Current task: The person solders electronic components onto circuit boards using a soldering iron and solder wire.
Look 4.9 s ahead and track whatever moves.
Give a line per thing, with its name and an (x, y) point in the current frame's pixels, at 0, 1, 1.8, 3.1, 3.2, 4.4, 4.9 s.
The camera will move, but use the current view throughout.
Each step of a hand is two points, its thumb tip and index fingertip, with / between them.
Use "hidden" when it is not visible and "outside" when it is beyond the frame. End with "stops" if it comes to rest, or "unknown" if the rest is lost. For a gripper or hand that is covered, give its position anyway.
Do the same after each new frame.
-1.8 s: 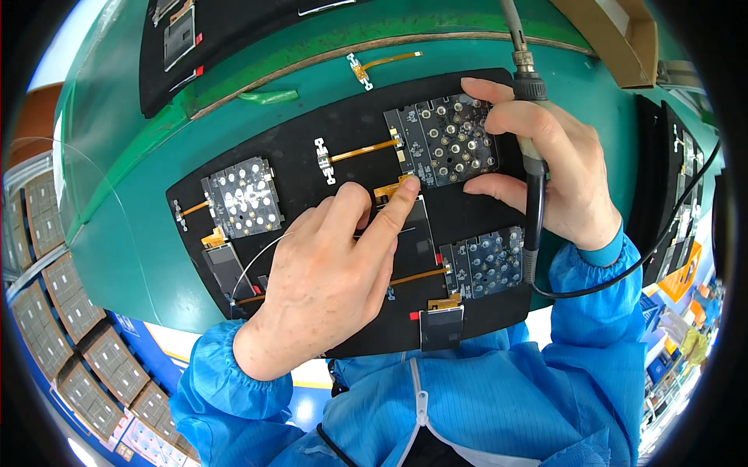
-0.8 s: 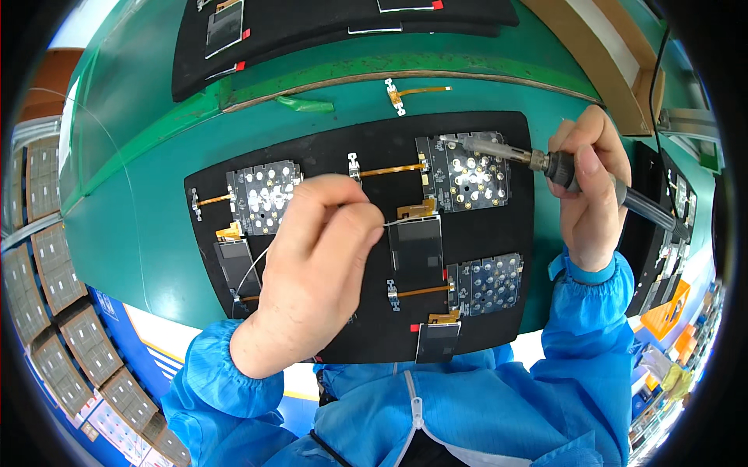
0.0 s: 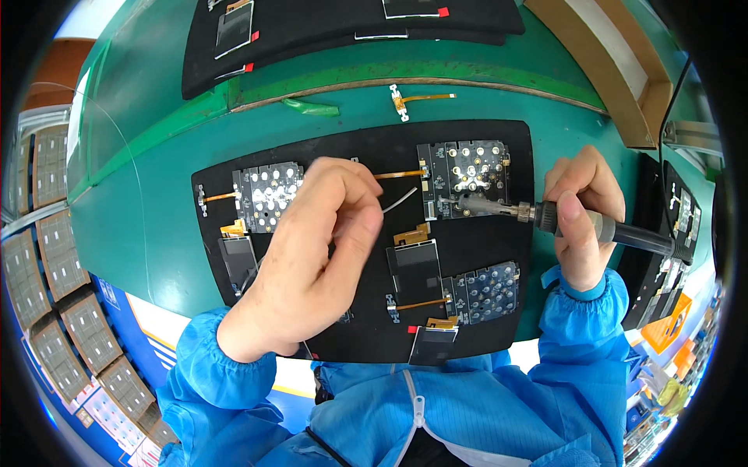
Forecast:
soldering iron: (561, 219) (547, 219) stops
solder wire: (397, 202) (282, 238) (280, 239) (399, 238) (400, 236) (396, 231) (398, 229)
left hand: (383, 238)/(387, 199) (405, 227)/(397, 221) (402, 253)/(403, 228) (406, 219)/(402, 221) stops
right hand: (556, 202)/(561, 202) (537, 196)/(548, 205) (535, 202)/(548, 208) (547, 195)/(552, 203) stops

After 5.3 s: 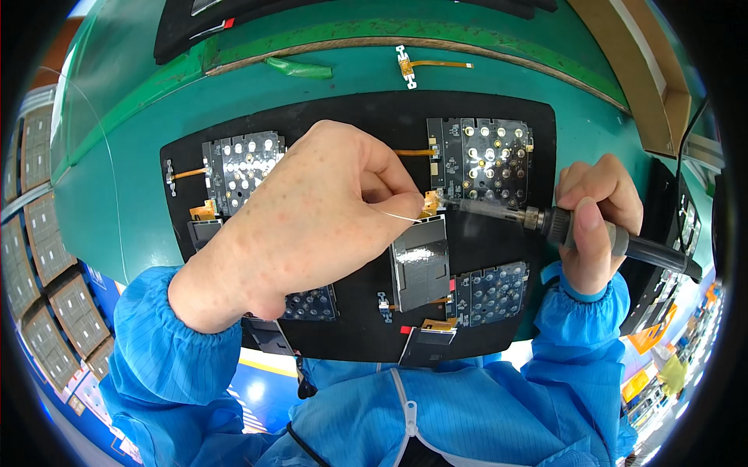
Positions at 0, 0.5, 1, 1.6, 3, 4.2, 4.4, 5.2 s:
soldering iron: (569, 229) (640, 212) (686, 210) (577, 195) (569, 208) stops
solder wire: (400, 216) (400, 227) (327, 238) (229, 253) (250, 218) (251, 206) (250, 207) (437, 183)
left hand: (408, 208)/(398, 212) (407, 208)/(395, 201) (342, 203)/(345, 185) (350, 218)/(359, 197) (412, 220)/(401, 202) (410, 199)/(399, 207) (408, 196)/(397, 205) (405, 193)/(391, 204)
right hand: (571, 208)/(576, 214) (675, 204)/(653, 195) (675, 177)/(681, 177) (589, 163)/(575, 175) (579, 179)/(577, 192) (587, 179)/(582, 186) stops

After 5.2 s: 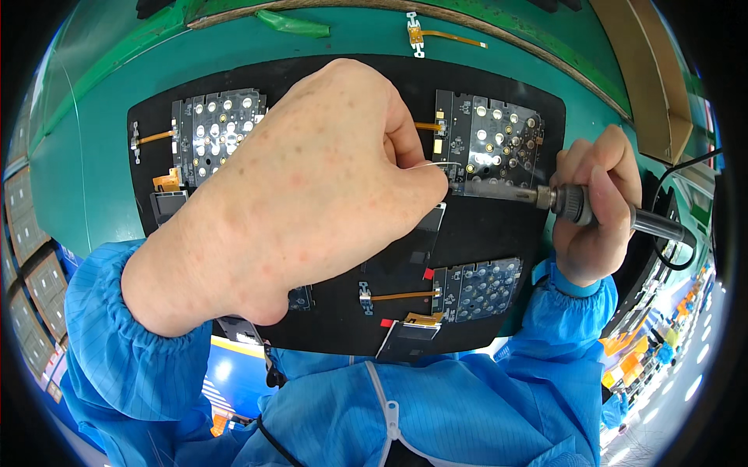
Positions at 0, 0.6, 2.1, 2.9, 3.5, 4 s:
solder wire: (435, 163) (436, 164) (214, 213) (215, 184) (216, 164) (220, 159)
left hand: (399, 171)/(380, 182) (405, 172)/(383, 181) (369, 206)/(377, 203) unknown
right hand: (596, 183)/(587, 181) (594, 183)/(588, 183) (593, 176)/(584, 187) (585, 181)/(578, 192) (582, 187)/(575, 192) (593, 187)/(582, 191)

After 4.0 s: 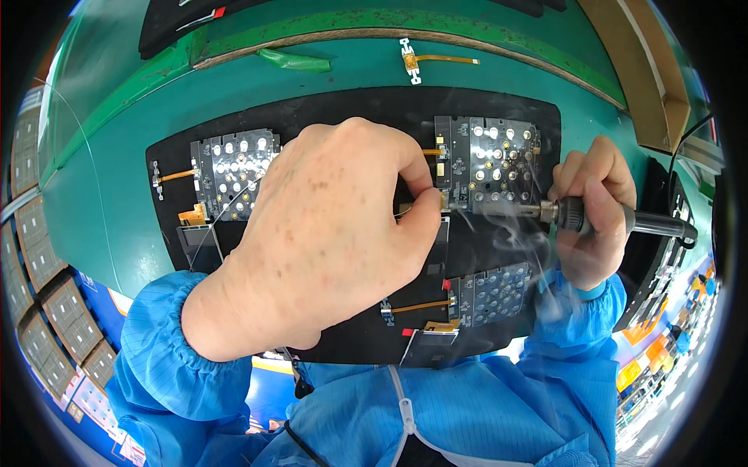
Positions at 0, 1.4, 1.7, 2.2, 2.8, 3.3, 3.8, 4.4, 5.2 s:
soldering iron: (573, 215) (570, 204) (568, 205) (584, 210) (681, 204) (621, 180) (624, 183) (568, 232) (562, 231)
solder wire: (240, 195) hidden hidden hidden (350, 220) (234, 243) (243, 247) (246, 242) (242, 217)
small LCD screen with orange ribbon: (434, 259) (416, 262) (415, 262) (413, 261) (411, 256) (420, 262) stops
right hand: (591, 190)/(582, 193) (586, 181)/(583, 184) (584, 184)/(582, 187) (605, 184)/(595, 185) (679, 192)/(684, 172) (643, 190)/(621, 156) (636, 200)/(619, 172) (581, 203)/(569, 210) (574, 204)/(569, 214)

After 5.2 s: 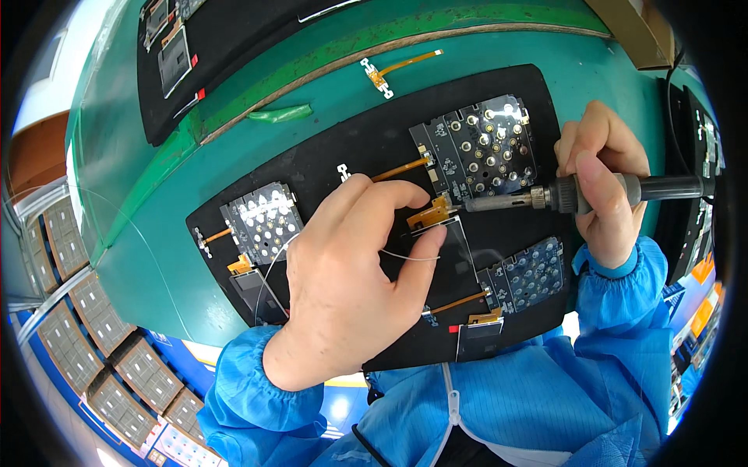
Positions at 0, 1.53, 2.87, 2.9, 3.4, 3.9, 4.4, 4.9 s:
soldering iron: (575, 194) (604, 182) (616, 221) (615, 222) (629, 256) (584, 245) (628, 288) (619, 265)
solder wire: (277, 257) (267, 254) (359, 354) (363, 352) (327, 360) (291, 342) (293, 352) (312, 331)
small LCD screen with orange ribbon: (451, 259) (449, 259) (439, 217) stops
left hand: (420, 232)/(411, 210) (415, 215)/(408, 204) (465, 353)/(474, 326) (468, 353)/(478, 323) (432, 321)/(438, 298) (434, 262)/(439, 228) (413, 301)/(414, 296) (443, 291)/(437, 293)
right hand: (578, 162)/(581, 173) (627, 140)/(615, 146) (647, 227)/(618, 202) (645, 235)/(615, 201) (582, 306)/(596, 240) (534, 288)/(554, 263) (600, 367)/(616, 240) (633, 254)/(620, 240)

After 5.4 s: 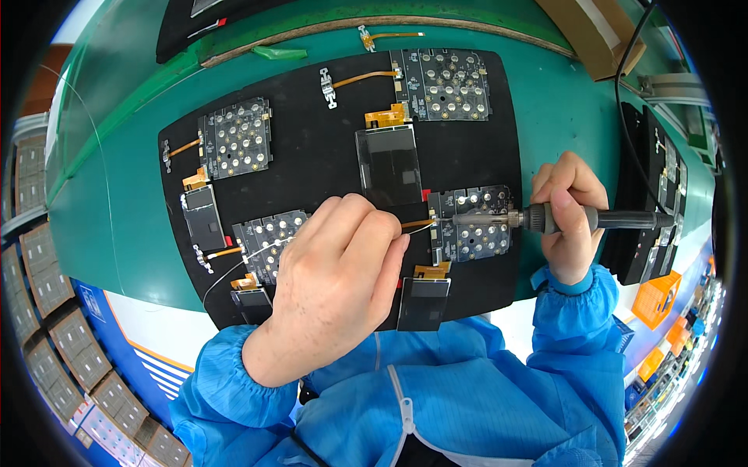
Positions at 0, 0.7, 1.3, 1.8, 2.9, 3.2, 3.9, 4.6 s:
solder wire: (255, 253) (266, 248) (267, 235) (249, 247) (406, 224) (413, 218) (417, 214) (417, 212)
orange flex cable strip: (416, 224) (416, 224) (416, 224) (404, 229) (428, 220) (429, 220) (431, 219) hidden
left hand: (394, 240)/(388, 239) (404, 237)/(402, 233) (404, 227)/(408, 218) (371, 243)/(370, 228) (414, 222)/(401, 233) stops
right hand: (554, 194)/(549, 206) (553, 197)/(546, 207) (557, 199)/(547, 206) (576, 193)/(557, 196) (561, 203)/(546, 205) stops

